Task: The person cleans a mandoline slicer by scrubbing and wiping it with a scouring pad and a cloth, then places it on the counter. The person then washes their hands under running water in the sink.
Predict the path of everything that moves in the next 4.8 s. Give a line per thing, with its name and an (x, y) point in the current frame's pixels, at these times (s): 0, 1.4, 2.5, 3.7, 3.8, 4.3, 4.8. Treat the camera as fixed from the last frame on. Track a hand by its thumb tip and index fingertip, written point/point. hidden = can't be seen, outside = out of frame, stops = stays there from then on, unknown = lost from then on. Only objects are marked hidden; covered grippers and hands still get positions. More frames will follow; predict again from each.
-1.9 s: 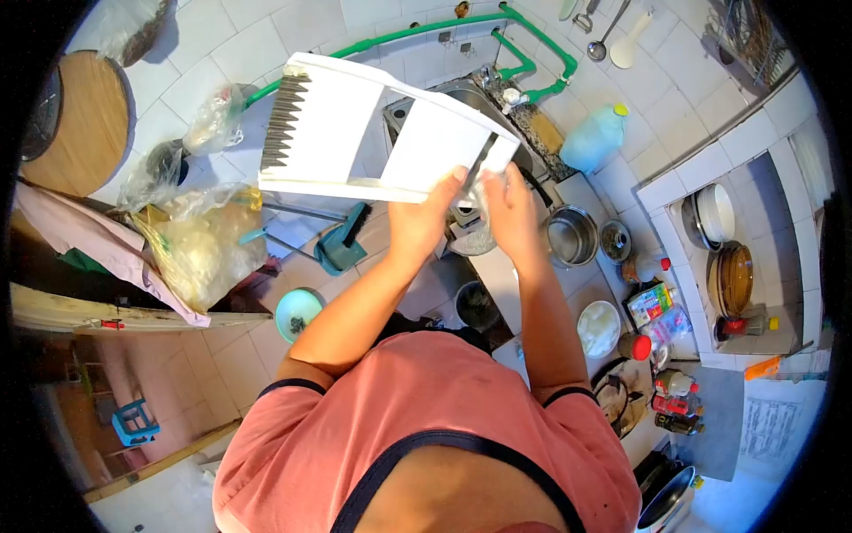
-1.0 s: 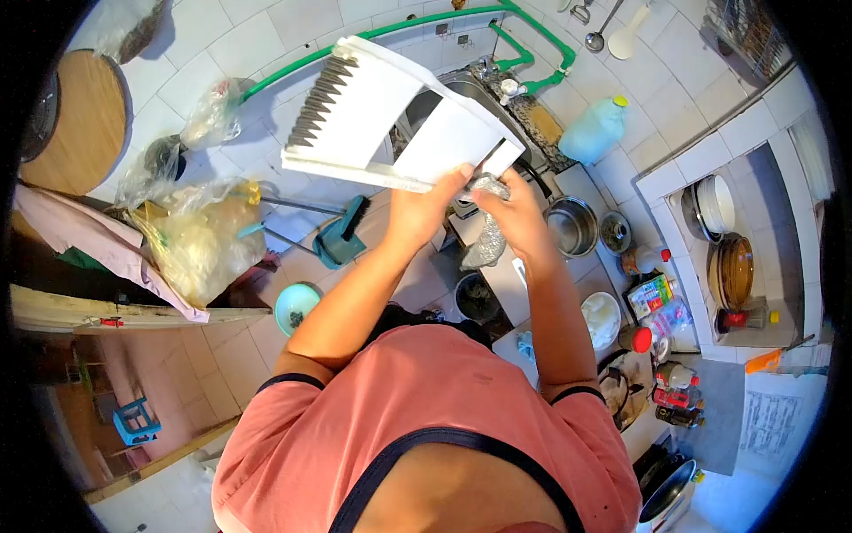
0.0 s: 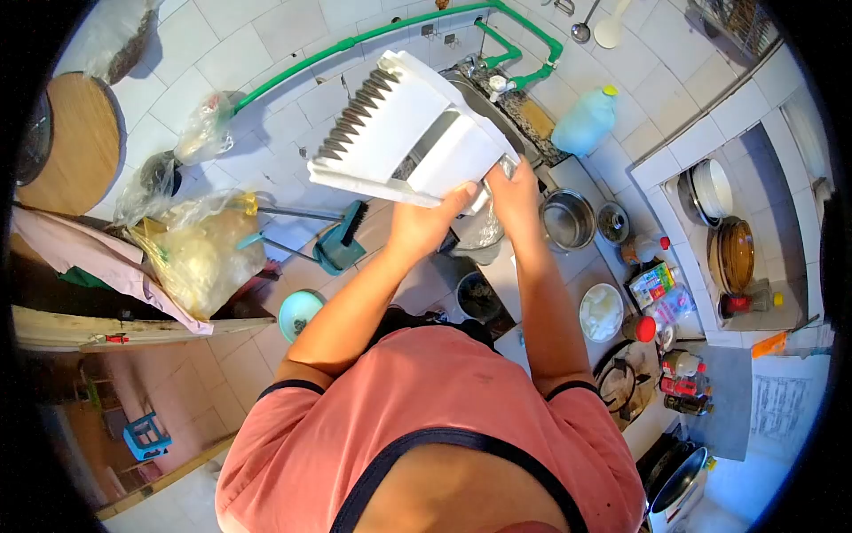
white mandoline slicer: (419, 136) (451, 139) (392, 132) (404, 169) (409, 165) (391, 178) (401, 174)
silver mesh scouring cloth: (485, 227) (476, 230) (476, 240) (471, 238) (472, 241) (466, 231) (476, 220)
left hand: (472, 187)/(461, 166) (465, 194)/(452, 172) (448, 185)/(437, 165) (458, 192)/(452, 178) (461, 194)/(454, 180) (429, 184)/(425, 167) (431, 187)/(425, 167)
right hand: (483, 158)/(483, 163) (483, 174)/(475, 169) (485, 180)/(477, 160) (464, 196)/(489, 177) (466, 190)/(488, 178) (462, 190)/(464, 180) (488, 177)/(480, 163)

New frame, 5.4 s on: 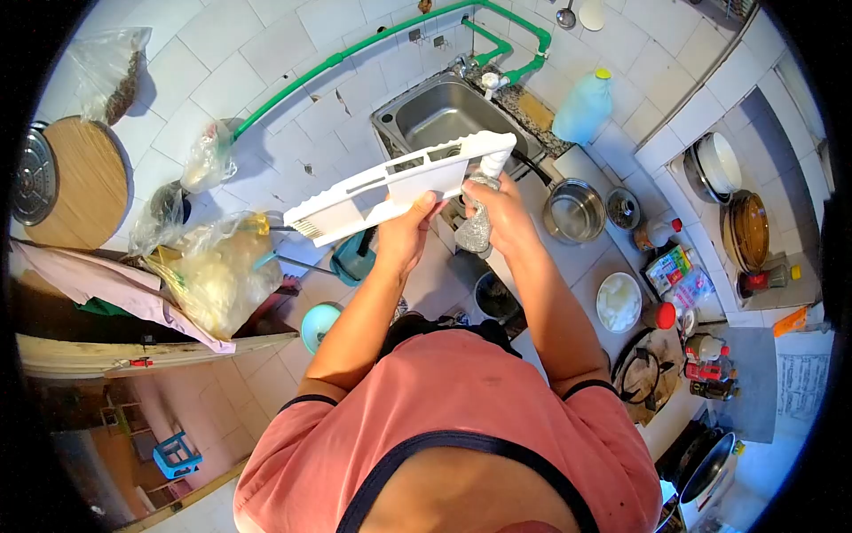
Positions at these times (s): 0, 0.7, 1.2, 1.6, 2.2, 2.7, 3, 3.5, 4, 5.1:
white mandoline slicer: (397, 187) (388, 181) (394, 191) (383, 178) (410, 190) (405, 184) (391, 160) (436, 178) (442, 184) (447, 186)
silver mesh scouring cloth: (475, 221) (461, 232) (468, 235) (499, 234) (494, 205) (489, 214) (491, 251) (475, 236) (474, 223) (466, 232)
left hand: (429, 194)/(420, 171) (417, 191)/(412, 172) (422, 199)/(418, 175) (408, 186)/(405, 164) (440, 195)/(432, 171) (459, 190)/(446, 173) (431, 175)/(432, 167) (431, 182)/(445, 180) (430, 188)/(442, 185) (436, 196)/(447, 189)
right hand: (470, 184)/(468, 177) (467, 178)/(473, 160) (466, 184)/(474, 167) (515, 175)/(507, 166) (489, 189)/(502, 175) (479, 175)/(503, 167) (471, 192)/(469, 187) (479, 175)/(470, 172) (455, 198)/(476, 155) (444, 198)/(470, 161)

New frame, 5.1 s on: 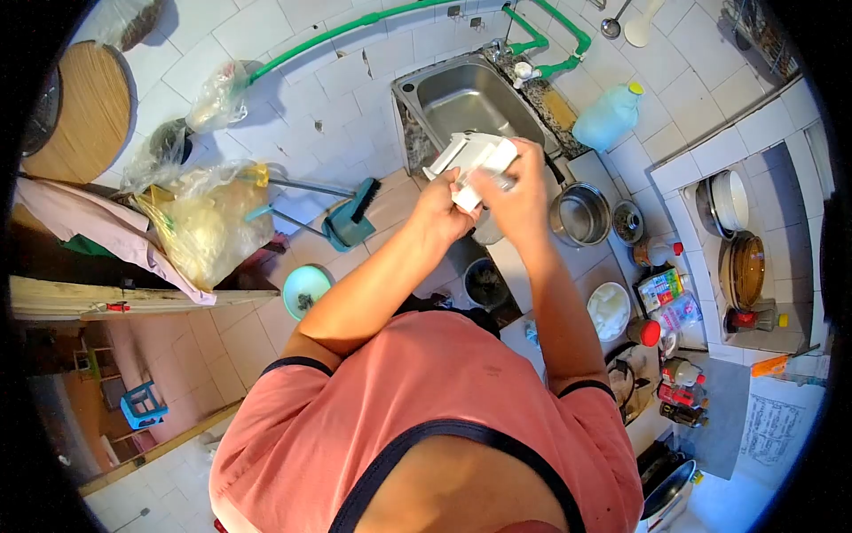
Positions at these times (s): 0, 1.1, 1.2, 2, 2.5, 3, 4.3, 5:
white mandoline slicer: (471, 164) (412, 124) (413, 123) (448, 115) (447, 130) (430, 120) (433, 118) (432, 126)
silver mesh scouring cloth: (489, 213) (473, 234) (478, 234) (511, 233) (503, 221) (476, 264) (465, 237) (464, 232)
left hand: (458, 172)/(470, 167) (410, 139)/(432, 138) (411, 139)/(434, 140) (423, 130)/(461, 152) (429, 137)/(460, 168) (413, 130)/(446, 159) (416, 132)/(445, 149) (427, 137)/(448, 149)
right hand: (473, 175)/(505, 143) (471, 180)/(486, 172) (486, 181)/(492, 177) (500, 189)/(500, 164) (524, 164)/(516, 161) (464, 213)/(465, 205) (457, 203)/(447, 199) (453, 198)/(457, 202)

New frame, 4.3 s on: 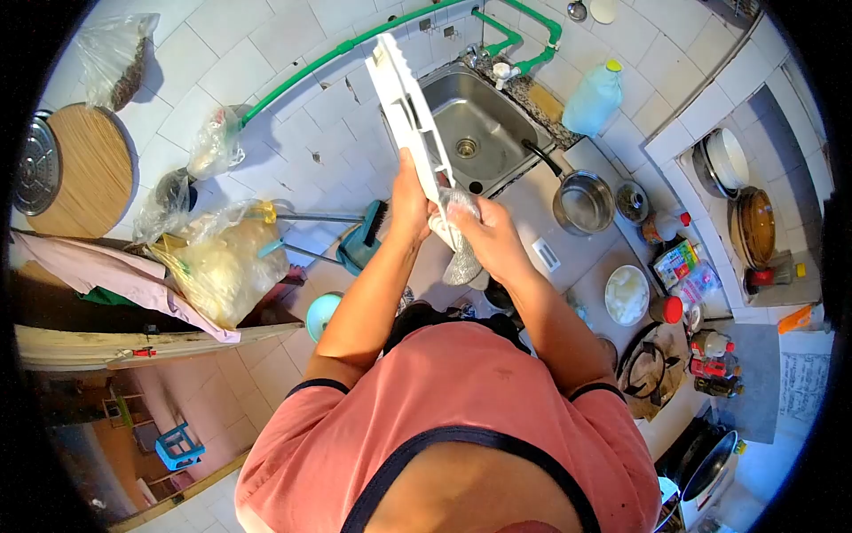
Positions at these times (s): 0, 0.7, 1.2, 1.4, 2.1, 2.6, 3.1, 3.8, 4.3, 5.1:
white mandoline slicer: (415, 133) (415, 141) (415, 145) (432, 150) (437, 156) (446, 162) (464, 183) (467, 189) stops
silver mesh scouring cloth: (462, 243) (461, 237) (466, 233) (472, 215) (471, 217) (473, 223) (493, 187) (496, 204) (497, 192) (498, 171)
left hand: (401, 149)/(432, 161) (412, 153)/(435, 160) (416, 159)/(439, 174) (429, 162)/(454, 163) (423, 164)/(452, 175) (428, 171)/(457, 182) (446, 179)/(474, 206) (446, 186)/(468, 213) (452, 188)/(472, 219) (452, 183)/(473, 211)
right hand: (449, 211)/(440, 209) (444, 207)/(450, 210) (441, 218)/(443, 204) (450, 185)/(454, 171) (448, 166)/(456, 156) (455, 173)/(470, 174) (491, 131)/(499, 136) (484, 143)/(485, 141) (495, 145)/(495, 149) (496, 143)/(503, 146)

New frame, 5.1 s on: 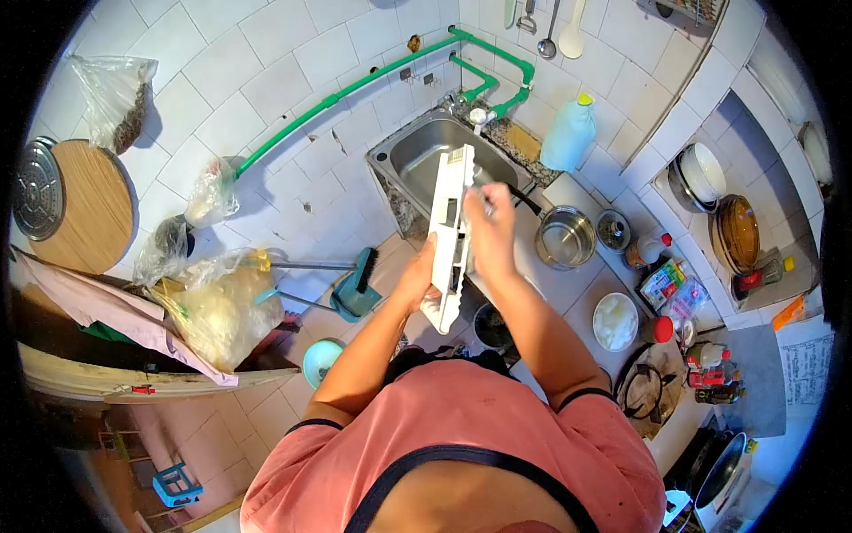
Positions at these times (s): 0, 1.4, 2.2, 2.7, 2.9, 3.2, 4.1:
white mandoline slicer: (450, 237) (450, 236) (443, 228) (423, 212) (424, 214) (422, 210) (489, 231)
silver mesh scouring cloth: (471, 220) (463, 263) (442, 243) (465, 253) (466, 228) (459, 208) hidden
left hand: (431, 234)/(452, 258) (436, 229)/(459, 252) (433, 239)/(445, 261) (396, 219)/(415, 239) (400, 222)/(418, 238) (400, 222)/(414, 234) (466, 235)/(475, 240)
right hand: (468, 194)/(475, 196) (456, 213)/(468, 215) (427, 249)/(431, 236) (450, 210)/(467, 198) (456, 201)/(476, 195) (450, 204)/(459, 207) (526, 224)/(525, 228)

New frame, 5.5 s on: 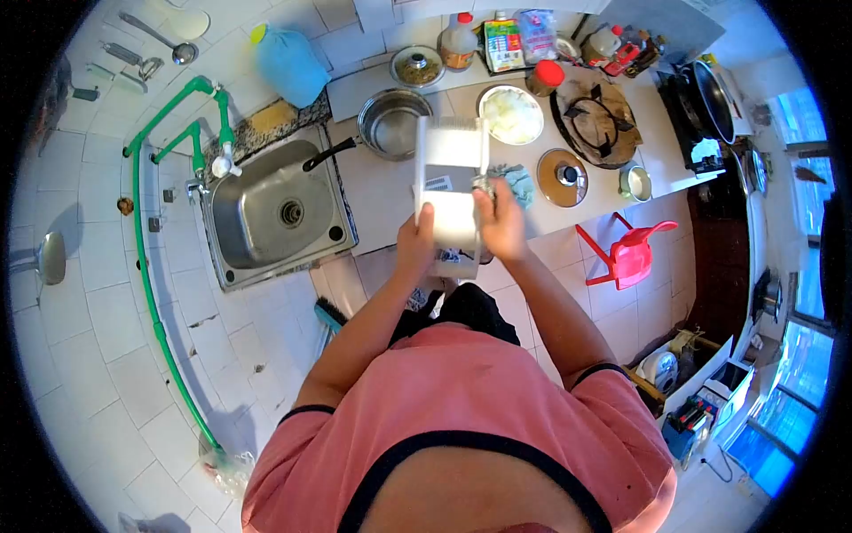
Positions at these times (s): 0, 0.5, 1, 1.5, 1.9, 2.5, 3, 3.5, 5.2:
white mandoline slicer: (450, 196) (465, 180) (443, 178) stops
silver mesh scouring cloth: (485, 185) (488, 172) (471, 192) (467, 187) (461, 184) stops
white plastic tap knob: (221, 167) (221, 167) (221, 167) (221, 167) (221, 167) (221, 167) (221, 167) (217, 169) (240, 185)
left hand: (428, 207)/(435, 210) (456, 185)/(454, 189) (425, 199)/(410, 187) (370, 207)/(377, 221) (287, 195)/(298, 215) (239, 192)/(241, 198) (239, 181)/(245, 186) (246, 172)/(249, 177) (253, 170)/(266, 165)
right hand: (476, 193)/(484, 187) (484, 162)/(489, 167) (474, 183)/(475, 167) (467, 167)/(463, 165) (313, 165)/(324, 175) (232, 155)/(234, 156) (212, 174)/(213, 152) (227, 175)/(217, 166) (277, 173)/(278, 163)

